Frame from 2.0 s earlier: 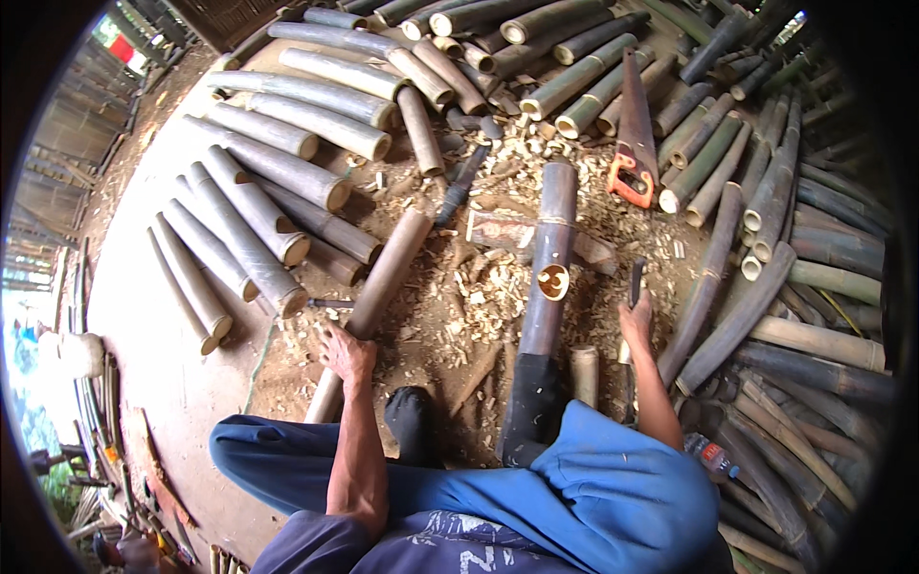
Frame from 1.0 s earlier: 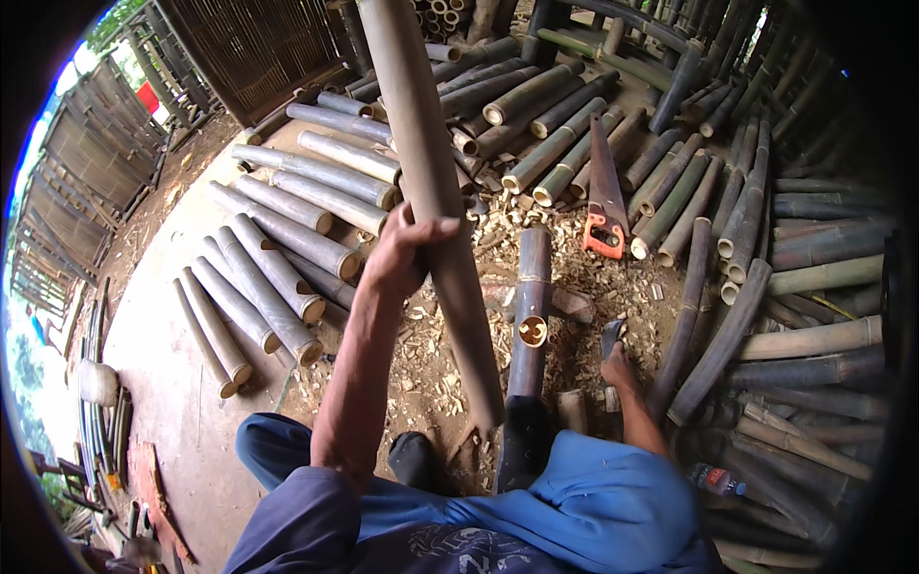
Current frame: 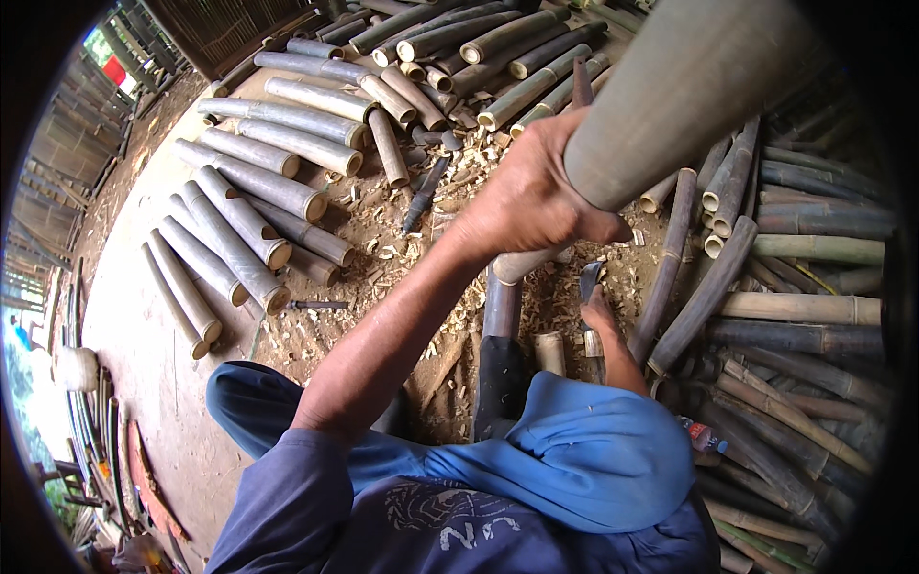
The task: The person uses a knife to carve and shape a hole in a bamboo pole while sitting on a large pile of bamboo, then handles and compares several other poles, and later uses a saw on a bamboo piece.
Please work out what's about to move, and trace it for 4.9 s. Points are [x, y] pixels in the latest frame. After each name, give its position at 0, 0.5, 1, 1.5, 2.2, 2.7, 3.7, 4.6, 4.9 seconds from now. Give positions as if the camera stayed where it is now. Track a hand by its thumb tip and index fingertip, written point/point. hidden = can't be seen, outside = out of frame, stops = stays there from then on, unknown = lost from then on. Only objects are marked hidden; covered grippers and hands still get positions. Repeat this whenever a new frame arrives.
long gray-brown bamboo pole: [603, 165] [602, 167] [385, 252] [362, 272] stops
carving knife with black-wrapped handle: [590, 304] [587, 305] [617, 311] [481, 336] [503, 339] [483, 327] [507, 287] [578, 249] [551, 224]
left hand: [617, 240]/[626, 152] [608, 227]/[616, 140] [392, 266]/[372, 243] [465, 369]/[454, 342] [497, 376]/[478, 359] [460, 348]/[449, 329] [487, 274]/[487, 273] [561, 269]/[584, 219] [541, 245]/[528, 186]
right hand: [583, 304]/[596, 290] [580, 306]/[593, 292] [598, 302]/[611, 291] [512, 306]/[492, 317] [510, 302]/[500, 319] [502, 304]/[486, 310] [511, 265]/[493, 264] [567, 262]/[567, 250] [533, 240]/[532, 235]

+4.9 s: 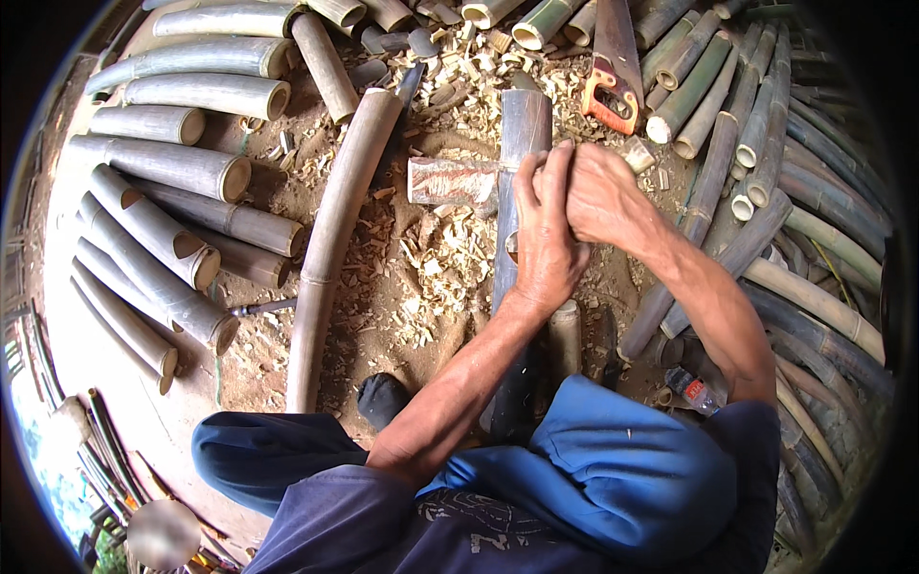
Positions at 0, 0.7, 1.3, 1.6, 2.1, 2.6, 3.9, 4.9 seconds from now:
carving knife with black-wrapped handle: [589, 187] [581, 192] [549, 327] [492, 335] [448, 284] [540, 323] [587, 268] [575, 296]
left hand: [572, 217]/[570, 142] [565, 221]/[543, 148] [543, 335]/[599, 277] [457, 379]/[451, 339] [419, 334]/[404, 321] [558, 364]/[536, 353] [580, 286]/[632, 243] [584, 321]/[606, 258]
right hand: [554, 196]/[554, 191] [544, 201]/[548, 199] [515, 296]/[530, 263] [523, 298]/[502, 307] [480, 260]/[465, 273] [530, 281]/[533, 303] [559, 255]/[561, 242] [549, 284]/[544, 277]

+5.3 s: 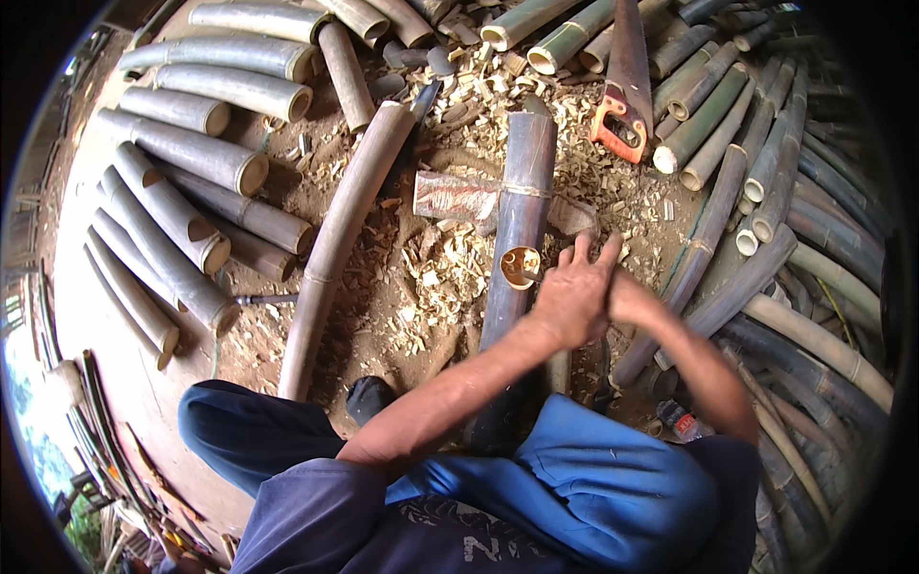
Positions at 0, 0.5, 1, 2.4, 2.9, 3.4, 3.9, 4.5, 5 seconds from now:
long gray-brown bamboo pole: [322, 267] [322, 267] [322, 267] [490, 150] [617, 91] [796, 232] [816, 260] [704, 321] [364, 199]
carving knife with black-wrapped handle: [586, 298] [588, 307] [582, 301] [613, 304] stops
left hand: [590, 318]/[612, 240] [586, 322]/[614, 254] [587, 318]/[607, 231] [515, 212]/[457, 173] [756, 140]/[685, 42] unknown
right hand: [568, 303]/[561, 280] [569, 306]/[564, 281] [565, 298]/[562, 279] [430, 352]/[445, 292] [508, 343]/[516, 287] [535, 289]/[546, 234] [544, 289]/[565, 242] [583, 361]/[605, 346] [596, 289]/[611, 270]

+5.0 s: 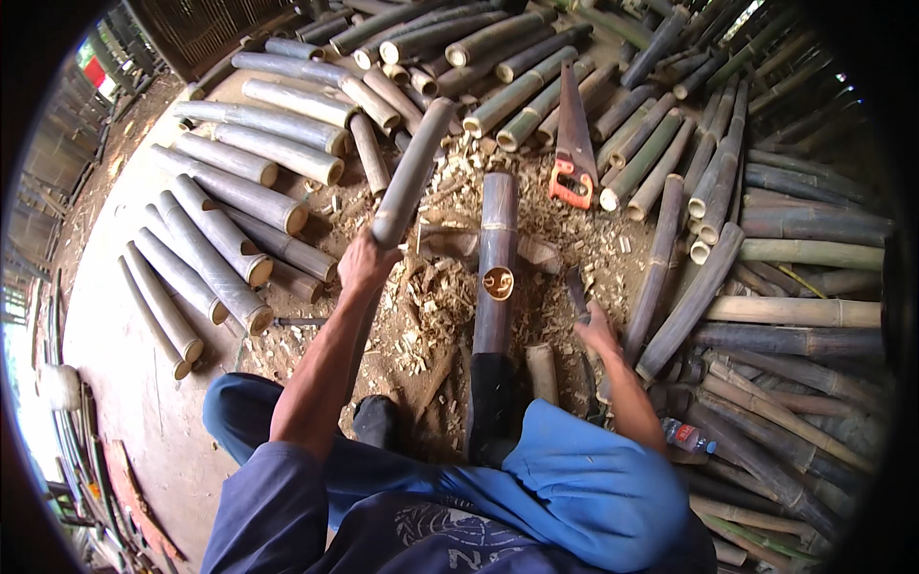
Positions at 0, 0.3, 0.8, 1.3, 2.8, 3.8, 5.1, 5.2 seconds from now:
carving knife with black-wrapped handle: [587, 327] [554, 339] [552, 276] [513, 225] [527, 310] [474, 306] [498, 273] [506, 274]
left hand: [396, 250]/[368, 227] [544, 317]/[565, 255] [559, 308]/[585, 268] [530, 262]/[514, 203] [549, 346]/[568, 287] [433, 345]/[429, 328] [462, 285]/[458, 283] [471, 285]/[467, 281]
right hand: [574, 325]/[586, 310] [556, 333]/[553, 328] [555, 287]/[561, 280] [525, 263]/[522, 252] [536, 343]/[530, 324] [491, 314]/[474, 318] [497, 285]/[487, 281] [499, 285]/[487, 280]

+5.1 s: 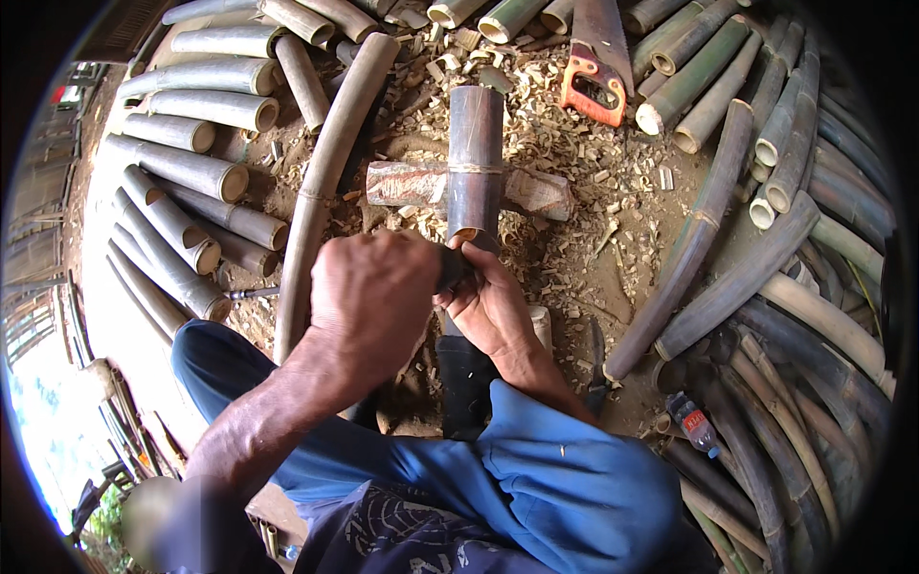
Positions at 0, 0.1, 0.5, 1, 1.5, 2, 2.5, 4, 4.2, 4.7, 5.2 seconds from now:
long gray-brown bamboo pole: [314, 198] [314, 198] [314, 198] [314, 198] [314, 198] [314, 198] [314, 198] [312, 204] [322, 199] [378, 120] [456, 281]
carving knife with black-wrapped handle: [447, 265] [459, 268] [381, 279] [501, 338] [425, 259] [547, 326] [540, 200] [594, 329] [611, 295] [604, 340] [604, 340]
left hand: [402, 276]/[397, 273] [415, 274]/[409, 268] [361, 319]/[354, 307] [516, 374]/[495, 365] [387, 259]/[387, 255] [537, 344]/[590, 310] [535, 232]/[535, 152] [352, 195]/[309, 165] [345, 205]/[320, 186] [444, 134]/[391, 73] unknown
right hand: [471, 246]/[457, 243] [475, 246]/[457, 241] [428, 260]/[417, 272] [498, 294]/[505, 308] [463, 241]/[444, 247] [521, 302]/[529, 289] [514, 206]/[513, 196] [580, 304]/[593, 293] [595, 286]/[615, 269] [406, 342]/[431, 273] [470, 264]/[484, 207]

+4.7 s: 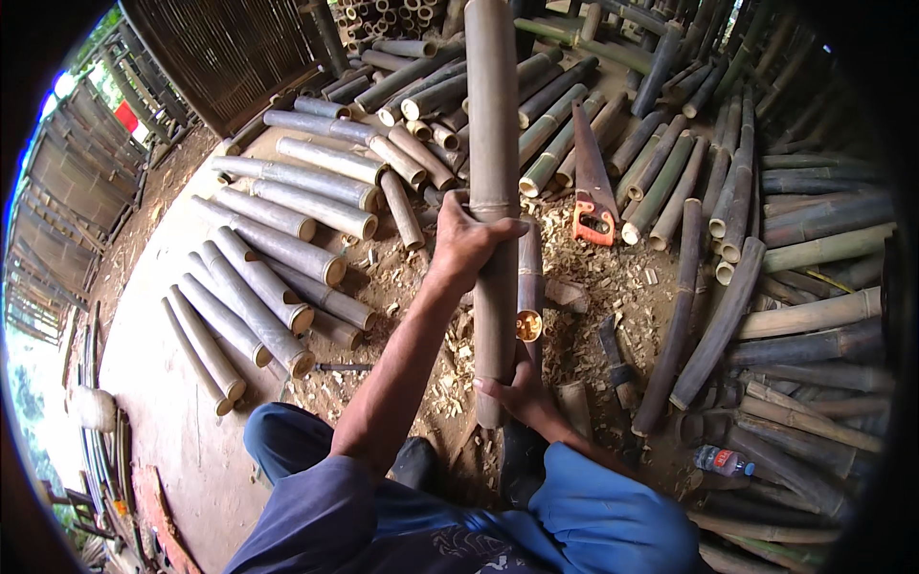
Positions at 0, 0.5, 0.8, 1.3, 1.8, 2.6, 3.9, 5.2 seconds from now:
long gray-brown bamboo pole: [494, 215] [561, 220] [600, 259] [641, 280] [684, 279] [640, 287] [650, 278] [665, 367]
left hand: [522, 226]/[487, 200] [676, 69]/[616, 39] [743, 222]/[722, 107] [715, 298]/[730, 184] [778, 236]/[760, 125] [791, 241]/[776, 122] [548, 334]/[541, 312] [548, 338]/[549, 314]
right hand: [479, 386]/[494, 342] [524, 328]/[529, 292] [531, 337]/[537, 307] [570, 459]/[588, 427] [710, 441]/[744, 380] unknown

